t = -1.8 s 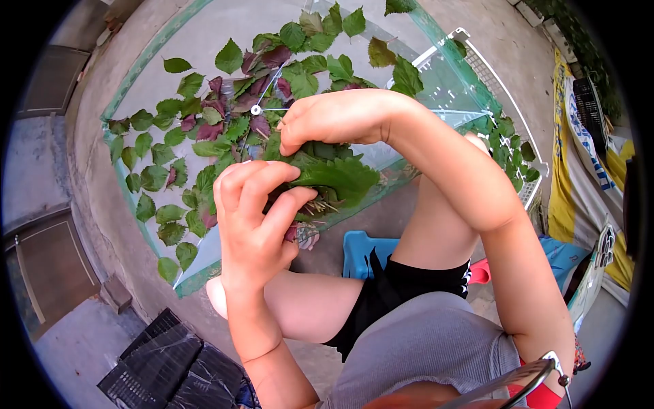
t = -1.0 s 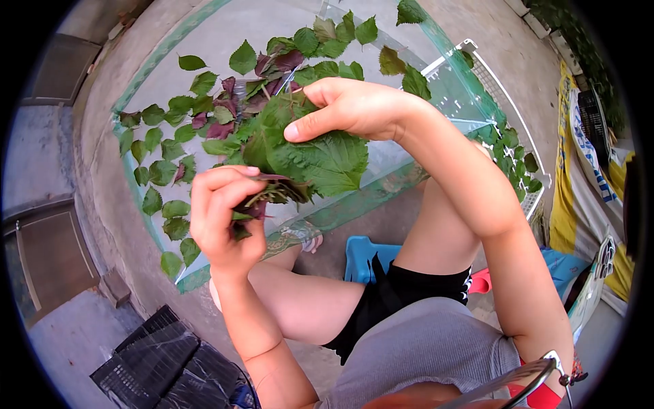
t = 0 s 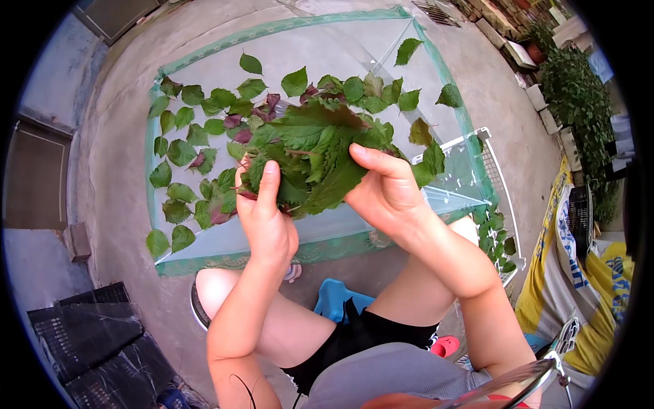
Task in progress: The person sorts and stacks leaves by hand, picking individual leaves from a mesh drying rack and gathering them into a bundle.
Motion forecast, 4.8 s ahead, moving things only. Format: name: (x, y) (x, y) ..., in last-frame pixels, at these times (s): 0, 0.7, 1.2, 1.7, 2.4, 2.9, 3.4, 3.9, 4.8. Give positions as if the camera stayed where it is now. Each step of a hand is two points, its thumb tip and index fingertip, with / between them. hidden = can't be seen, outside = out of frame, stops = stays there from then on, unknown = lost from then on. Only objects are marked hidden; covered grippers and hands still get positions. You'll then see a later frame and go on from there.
bundle of stacked perilla leaves: (307, 158) (305, 159) (307, 155) (305, 157) (325, 162) (328, 164) (322, 156) (315, 162) (315, 162)
left hand: (271, 164)/(259, 147) (263, 166)/(253, 146) (280, 164)/(253, 146) (262, 170)/(242, 173) (281, 201)/(257, 128) (311, 188)/(264, 156) (304, 188)/(266, 165) (310, 191)/(267, 149) (281, 196)/(258, 184)
right hand: (357, 143)/(324, 131) (338, 167)/(324, 144) (329, 168)/(326, 136) (357, 146)/(331, 135) (353, 155)/(349, 123) (357, 168)/(326, 148) (362, 145)/(334, 135) (337, 165)/(332, 145) (348, 161)/(348, 134)

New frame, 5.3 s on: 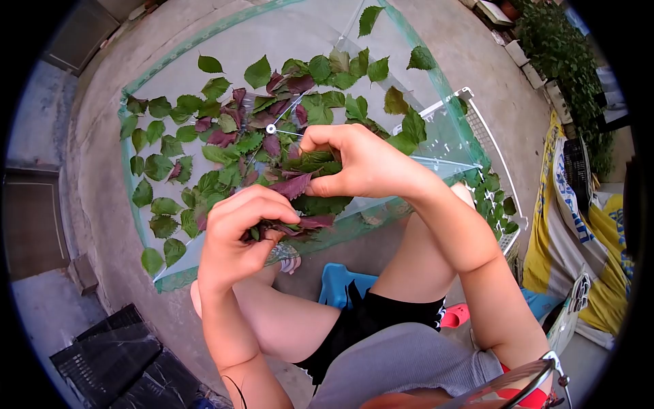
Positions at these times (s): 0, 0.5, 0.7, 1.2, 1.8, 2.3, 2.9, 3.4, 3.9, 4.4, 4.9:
bundle of stacked perilla leaves: (301, 194) (302, 210) (295, 201) (302, 179) (279, 156) (286, 174) (279, 184) (341, 52) (373, 40) (365, 32) (356, 40)
serrated green leaf: hidden hidden hidden hidden hidden hidden hidden hidden hidden (300, 151) (270, 150)
left hand: (276, 231)/(287, 216) (294, 218)/(289, 201) (271, 207)/(258, 190) (271, 194)/(249, 175) (267, 175)/(243, 151) (240, 172)/(230, 155) (240, 170)/(235, 161) (230, 164)/(233, 150) (299, 165)/(291, 154) (293, 154)/(288, 153) (262, 144)/(263, 141)
right hand: (316, 187)/(312, 160) (324, 215)/(303, 182) (319, 211)/(297, 168) (293, 166)/(288, 140) (287, 196)/(274, 137) (296, 165)/(283, 128) (279, 180)/(271, 149) (356, 42)/(337, 38) (395, 16)/(377, 8) (389, 8)/(375, 1) (384, 9)/(367, 4)

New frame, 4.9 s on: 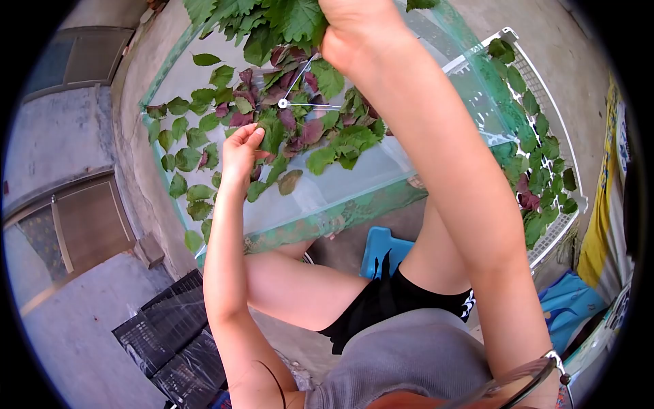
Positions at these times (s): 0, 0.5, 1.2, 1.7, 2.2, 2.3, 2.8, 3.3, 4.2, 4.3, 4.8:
bundle of stacked perilla leaves: (261, 17) (292, 32) (295, 39) (290, 31) (288, 26) (298, 32) (307, 51) (304, 53) (301, 53) (303, 51) (290, 35)
serrated green leaf: (271, 133) (283, 186) (261, 202) stops
round green leaf: hidden hidden hidden hidden (286, 122) (273, 132) (224, 209) (225, 204) (225, 209) hidden hidden
left hand: (261, 129)/(264, 125) (269, 173)/(276, 169) (251, 193)/(241, 184) (321, 138)/(312, 121) (262, 122)/(265, 121) (249, 133)/(254, 132) (212, 214)/(211, 203) (219, 220)/(220, 214) (215, 208)/(222, 195) (223, 194)/(228, 181) (315, 137)/(312, 117)

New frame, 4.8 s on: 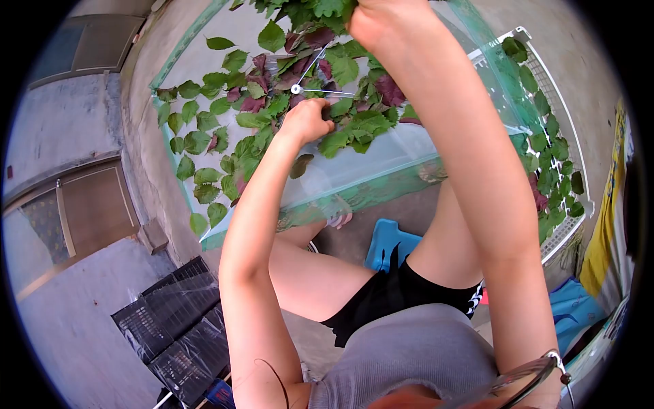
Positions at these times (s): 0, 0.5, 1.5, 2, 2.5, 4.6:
bundle of stacked perilla leaves: (312, 12) outside (285, 3) (286, 2) outside outside
narrow green leaf: (340, 106) (314, 98) (328, 163) stops
broad bright green leaf: hidden hidden hidden hidden (305, 113) (393, 136)
left hand: (328, 122)/(325, 103) (307, 104)/(311, 101) (317, 151)/(309, 145) (327, 126)/(317, 120) (283, 114)/(289, 111) (334, 97)/(334, 93)

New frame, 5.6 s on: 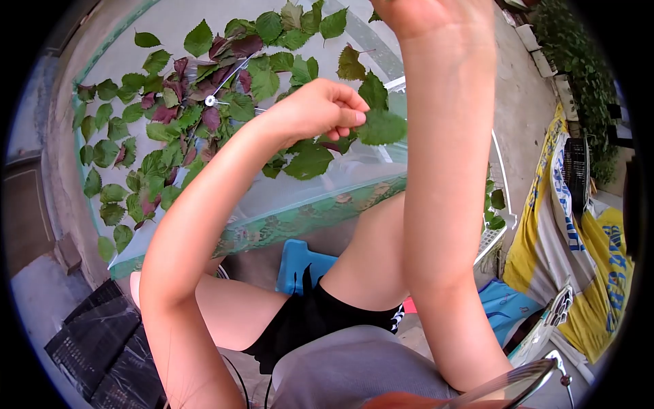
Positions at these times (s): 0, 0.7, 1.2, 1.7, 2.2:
large purple-backed leaf: (314, 111) (314, 111) (314, 111) (300, 99) (316, 99)
left hand: (362, 116)/(362, 115) (337, 102)/(336, 100) (307, 105)/(301, 85) (289, 87)/(289, 81) (282, 96)/(295, 85)

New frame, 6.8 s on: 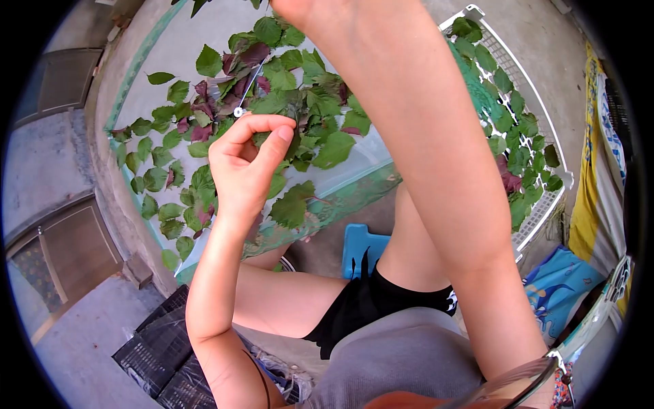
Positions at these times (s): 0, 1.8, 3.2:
bundle of stacked perilla leaves: (204, 4) outside outside
dark green leaf: (283, 135) (289, 146) (346, 169)
left hand: (286, 133)/(288, 124) (299, 170)/(300, 131) (351, 185)/(356, 139)

